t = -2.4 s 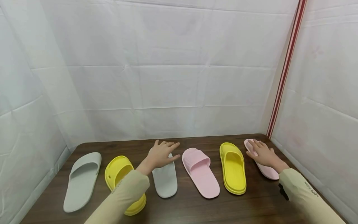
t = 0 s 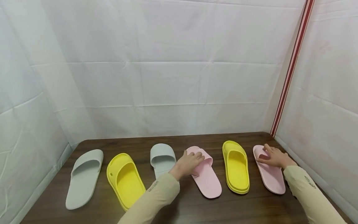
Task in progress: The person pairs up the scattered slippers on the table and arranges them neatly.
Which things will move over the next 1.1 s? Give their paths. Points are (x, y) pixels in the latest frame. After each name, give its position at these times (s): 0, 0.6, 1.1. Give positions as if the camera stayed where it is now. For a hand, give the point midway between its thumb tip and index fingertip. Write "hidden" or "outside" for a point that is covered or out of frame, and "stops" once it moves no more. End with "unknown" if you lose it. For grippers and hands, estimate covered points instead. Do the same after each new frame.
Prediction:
pink slipper: (203, 172) (200, 173) (195, 175)
left hand: (197, 164) (194, 165) (190, 165)

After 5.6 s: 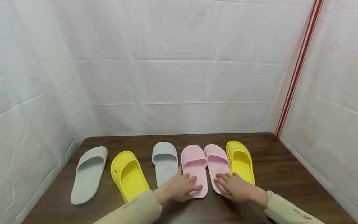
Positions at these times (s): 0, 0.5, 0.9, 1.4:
pink slipper: (195, 171) (198, 165) (202, 161) (209, 157)
pink slipper: (219, 170) (221, 165) (224, 160) (231, 156)
left hand: (193, 188) (195, 181) (200, 176) (206, 171)
right hand: (213, 183) (215, 177) (219, 172) (225, 168)

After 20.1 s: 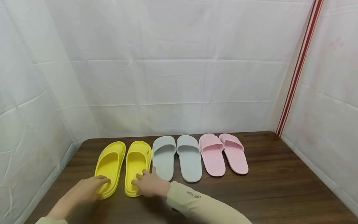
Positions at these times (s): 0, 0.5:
yellow slipper: (110, 169) (114, 163)
left hand: (107, 187) (113, 179)

